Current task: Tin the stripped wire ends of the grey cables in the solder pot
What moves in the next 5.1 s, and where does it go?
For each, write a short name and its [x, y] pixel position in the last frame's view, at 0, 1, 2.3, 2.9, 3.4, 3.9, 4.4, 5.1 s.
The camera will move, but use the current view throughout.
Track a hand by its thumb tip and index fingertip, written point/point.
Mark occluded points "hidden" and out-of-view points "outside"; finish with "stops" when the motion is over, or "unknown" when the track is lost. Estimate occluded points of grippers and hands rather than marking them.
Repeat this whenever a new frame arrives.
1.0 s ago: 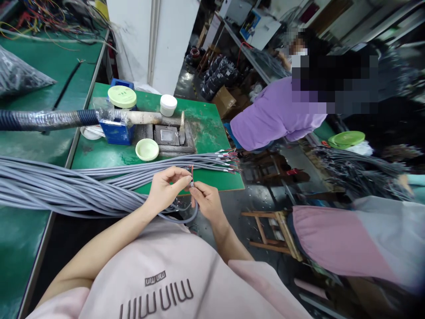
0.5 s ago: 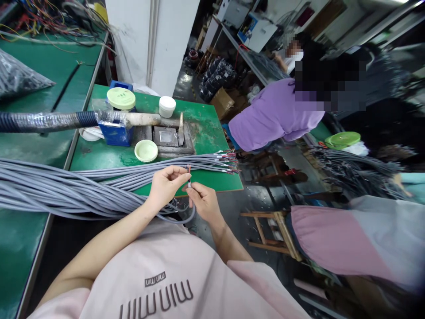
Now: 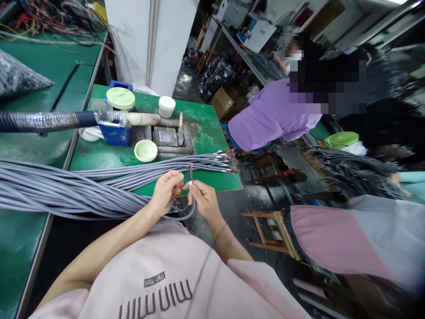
grey cable with stripped wire ends: [191, 214] [190, 214] [194, 202] [196, 202] [194, 203] [190, 201] [177, 176] [179, 171]
left hand: [185, 176]/[180, 181] [190, 178]/[186, 182] [196, 176]/[191, 179] [198, 177]/[192, 179] [193, 176]/[188, 179] [183, 179]/[180, 180] [156, 183]/[156, 184] [157, 185]/[157, 186]
right hand: [190, 186]/[182, 191] [188, 191]/[180, 198] [196, 178]/[196, 177] [195, 182]/[198, 182] [194, 177]/[193, 181] [186, 168]/[188, 174] [147, 148]/[151, 151] [149, 144]/[153, 147]

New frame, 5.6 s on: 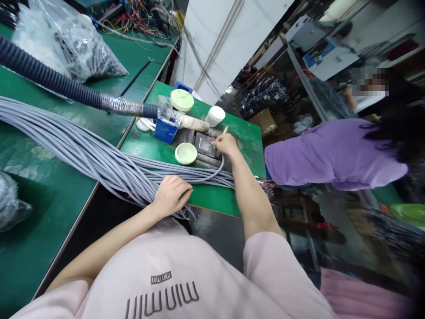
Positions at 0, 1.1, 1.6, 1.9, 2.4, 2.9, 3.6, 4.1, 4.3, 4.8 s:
grey cable with stripped wire ends: [218, 171] [209, 183] [214, 181] [216, 175] [216, 174] [216, 185] [218, 216] [218, 212] [217, 215] [218, 219]
left hand: [190, 191]/[192, 190] [191, 191]/[191, 190] [191, 190]/[191, 190] [192, 190]/[192, 189] [192, 190]/[193, 189] [192, 190]/[193, 189] [204, 175]/[200, 172] [211, 180]/[211, 172] [209, 182]/[215, 182] [209, 187]/[212, 184]
right hand: [213, 143]/[214, 146] [187, 151]/[189, 154] [199, 145]/[201, 149] [212, 144]/[214, 148] [210, 145]/[211, 147] [210, 146]/[216, 154] [202, 172]/[206, 182] [215, 179]/[211, 162] [212, 182]/[207, 171] [203, 169]/[200, 175]

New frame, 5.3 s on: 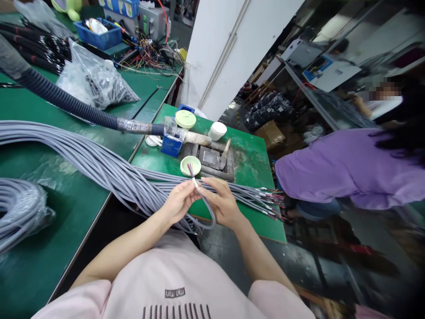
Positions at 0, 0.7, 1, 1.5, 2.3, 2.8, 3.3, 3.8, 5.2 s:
grey cable with stripped wire ends: [212, 219] [215, 180] [208, 180] [214, 170] [197, 164] [237, 188] [224, 221] [220, 226] [207, 251]
left hand: [197, 182]/[200, 187] [176, 190]/[178, 186] [175, 190]/[178, 187] [174, 190]/[177, 185] [176, 189]/[178, 183] [175, 189]/[177, 183] [194, 199]/[195, 194] [193, 195]/[195, 198] [199, 198]/[196, 210]
right hand: [206, 198]/[196, 190] [200, 154]/[196, 157] [193, 153]/[191, 157] [207, 145]/[206, 149] [220, 142]/[217, 145] [228, 161]/[221, 162] [217, 191]/[211, 190] [209, 200]/[207, 198] [209, 226]/[203, 221]

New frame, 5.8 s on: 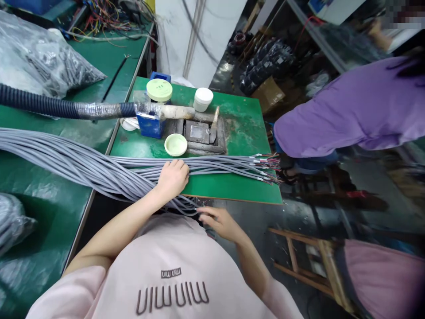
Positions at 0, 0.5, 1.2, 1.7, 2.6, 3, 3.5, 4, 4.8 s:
grey cable with stripped wire ends: [194, 211] [226, 183] [206, 196] [216, 228] [208, 226] [208, 226] [198, 183] [197, 210] [205, 186]
left hand: [187, 177]/[186, 175] [190, 188]/[195, 185] [199, 184]/[198, 189] [186, 175]/[185, 174] [183, 174]/[181, 174] [181, 177]/[180, 178] [184, 176]/[182, 176] [188, 173]/[185, 175] [171, 179]/[174, 171]
right hand: [201, 216]/[194, 212] [279, 174]/[272, 169] [204, 200]/[196, 195] [205, 187]/[196, 188] [198, 191]/[190, 190] [197, 191]/[188, 189] [199, 186]/[190, 177] [190, 174]/[184, 172] [172, 144]/[176, 148]

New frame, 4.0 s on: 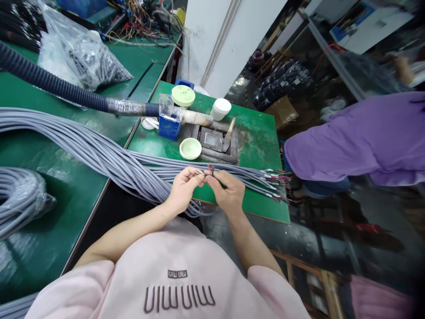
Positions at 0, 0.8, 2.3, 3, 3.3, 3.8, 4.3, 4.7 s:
grey cable with stripped wire ends: [210, 213] [215, 192] [227, 185] [216, 191] [218, 190] [230, 184] [230, 184] [222, 188]
left hand: [205, 176]/[201, 178] [185, 179]/[188, 173] [186, 180]/[188, 178] stops
right hand: [207, 177]/[201, 175] [189, 146]/[191, 150] [218, 137]/[219, 140] [188, 146]/[191, 150] [192, 143]/[195, 148] [219, 137]/[220, 141] [217, 138]/[219, 142] [207, 140]/[213, 149]

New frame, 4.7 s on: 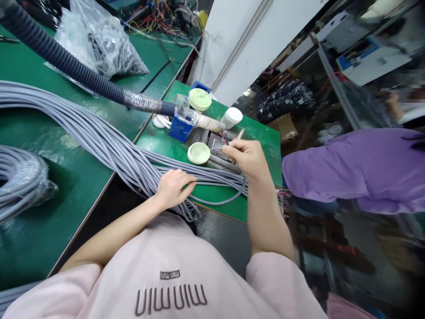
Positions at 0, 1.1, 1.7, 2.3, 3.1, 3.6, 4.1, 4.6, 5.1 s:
grey cable with stripped wire ends: [232, 198] [216, 210] [216, 212] [218, 213] [221, 209] [225, 211] [223, 209] [238, 215] [244, 189]
left hand: [195, 183]/[196, 181] [195, 165]/[204, 167] [204, 179]/[211, 177] [199, 178]/[205, 180] [202, 177]/[207, 179] [213, 187]/[216, 187] [204, 179]/[208, 180] [204, 173]/[208, 176] [184, 171]/[187, 169]
right hand: [223, 147]/[227, 157] [201, 175]/[193, 179] [192, 171]/[193, 168] [202, 171]/[200, 176] [216, 184]/[202, 181] [202, 164]/[204, 168] [212, 170]/[207, 171] [211, 185]/[202, 178] [222, 143]/[216, 143]

